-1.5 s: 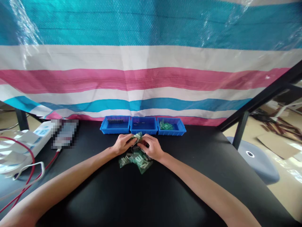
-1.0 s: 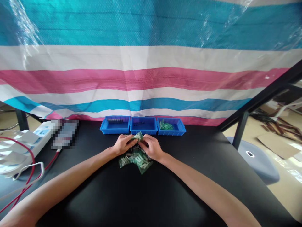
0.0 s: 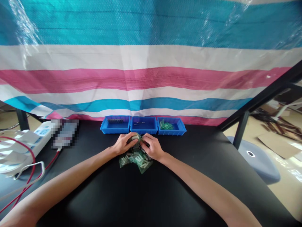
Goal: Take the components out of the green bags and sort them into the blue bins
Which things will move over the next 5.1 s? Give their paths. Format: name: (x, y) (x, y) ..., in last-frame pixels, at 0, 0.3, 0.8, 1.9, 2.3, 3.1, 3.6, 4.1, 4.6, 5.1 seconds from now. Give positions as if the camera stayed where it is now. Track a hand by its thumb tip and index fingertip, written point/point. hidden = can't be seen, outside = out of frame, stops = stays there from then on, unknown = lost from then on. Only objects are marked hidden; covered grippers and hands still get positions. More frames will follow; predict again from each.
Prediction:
small green bag of components: (137, 137) (137, 137) (137, 138) (136, 138) (164, 121) (170, 124) stops
left hand: (137, 140)/(137, 138) (136, 138)/(135, 139) (135, 139)/(130, 143) (135, 138)/(130, 142) (135, 138)/(135, 142) (135, 138)/(136, 140) (133, 136)/(135, 133) stops
right hand: (142, 142)/(142, 146) (141, 142)/(142, 145) (143, 140)/(141, 140) (141, 138)/(141, 141) (167, 119)/(167, 123) (149, 141)/(149, 140) (145, 150)/(141, 148) (143, 151)/(141, 149) (141, 145)/(140, 146) (143, 146)/(141, 146)

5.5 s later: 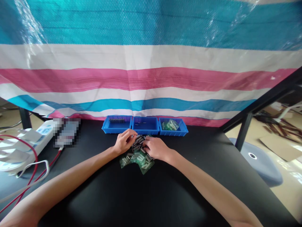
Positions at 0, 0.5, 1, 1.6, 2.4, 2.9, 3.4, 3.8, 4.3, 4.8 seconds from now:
right hand: (145, 147)/(144, 147) (149, 134)/(147, 139) (147, 138)/(146, 140) (147, 139)/(145, 140) (142, 141)/(143, 144) (143, 141)/(143, 144) (144, 141)/(143, 141) (142, 143)/(140, 143) (142, 144)/(141, 145) (141, 145)/(142, 147)

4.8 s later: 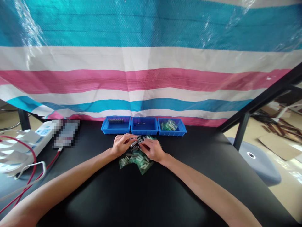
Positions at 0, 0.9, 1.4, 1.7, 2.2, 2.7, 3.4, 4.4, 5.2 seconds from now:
right hand: (140, 145)/(141, 147) (139, 146)/(141, 148) (140, 145)/(140, 147) (140, 145)/(139, 147) (140, 145)/(139, 146) (140, 145)/(139, 146) (141, 144)/(140, 145) (141, 143)/(140, 144) (143, 141)/(141, 141)

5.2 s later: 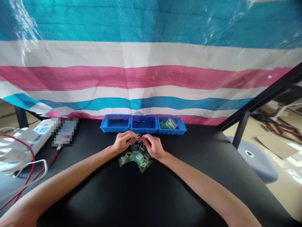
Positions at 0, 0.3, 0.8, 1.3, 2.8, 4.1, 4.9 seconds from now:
left hand: (137, 139)/(137, 137) (135, 138)/(137, 136) (131, 135)/(135, 133) (130, 136)/(135, 132) (137, 138)/(137, 138) (132, 136)/(136, 133) (131, 134)/(136, 134)

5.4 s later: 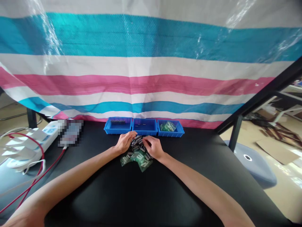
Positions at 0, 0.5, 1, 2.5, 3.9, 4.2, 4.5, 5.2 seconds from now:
small green bag of components: hidden hidden (148, 138) (142, 138) stops
left hand: (133, 136)/(137, 135) (136, 139)/(140, 134) (138, 142)/(140, 138) (138, 140)/(138, 138) (138, 142)/(139, 139) (138, 141)/(136, 143) (138, 143)/(139, 139) (138, 142)/(139, 140)

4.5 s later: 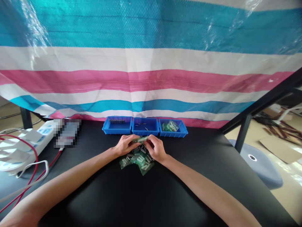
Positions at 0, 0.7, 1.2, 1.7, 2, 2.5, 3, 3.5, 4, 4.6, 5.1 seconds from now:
small green bag of components: (142, 139) (142, 139) (141, 141) (140, 143) (141, 143) (141, 140) (141, 141) (142, 138) (168, 126) stops
left hand: (139, 143)/(140, 139) (139, 142)/(139, 140) (139, 143)/(138, 141) (139, 143)/(139, 141) (139, 144)/(140, 141) (141, 145)/(141, 139) (139, 144)/(140, 142) (137, 140)/(137, 133) (136, 138)/(138, 135) stops
right hand: (145, 141)/(145, 144) (145, 142)/(146, 146) (143, 144)/(142, 142) (141, 146)/(143, 148) (141, 145)/(146, 149) (144, 142)/(145, 145) (144, 144)/(142, 143) (148, 136)/(147, 137) (170, 126)/(173, 127) (155, 157)/(153, 149) (151, 148)/(150, 143)

